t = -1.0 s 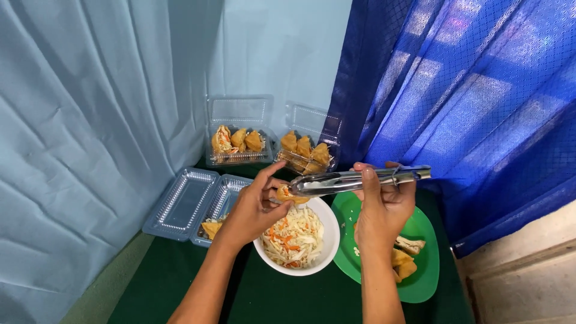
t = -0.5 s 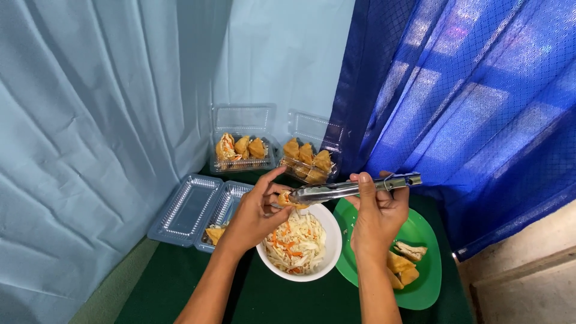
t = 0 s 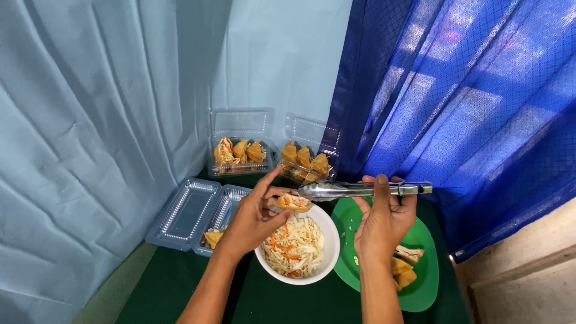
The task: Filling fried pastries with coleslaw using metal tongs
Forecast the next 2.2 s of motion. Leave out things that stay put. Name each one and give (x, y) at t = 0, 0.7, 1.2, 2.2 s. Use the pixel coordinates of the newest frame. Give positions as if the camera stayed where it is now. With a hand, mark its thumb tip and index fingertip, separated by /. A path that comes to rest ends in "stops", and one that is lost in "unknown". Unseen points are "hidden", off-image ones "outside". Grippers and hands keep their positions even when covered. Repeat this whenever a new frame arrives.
fried pastry with coleslaw filling: (293, 202) (297, 205) (298, 206) (277, 191)
left hand: (289, 214)/(279, 167) (291, 215)/(274, 162) (292, 217)/(275, 162) (275, 200)/(250, 153)
right hand: (383, 177)/(396, 180) (384, 180)/(404, 181) (363, 183)/(390, 183) (346, 188)/(372, 179)

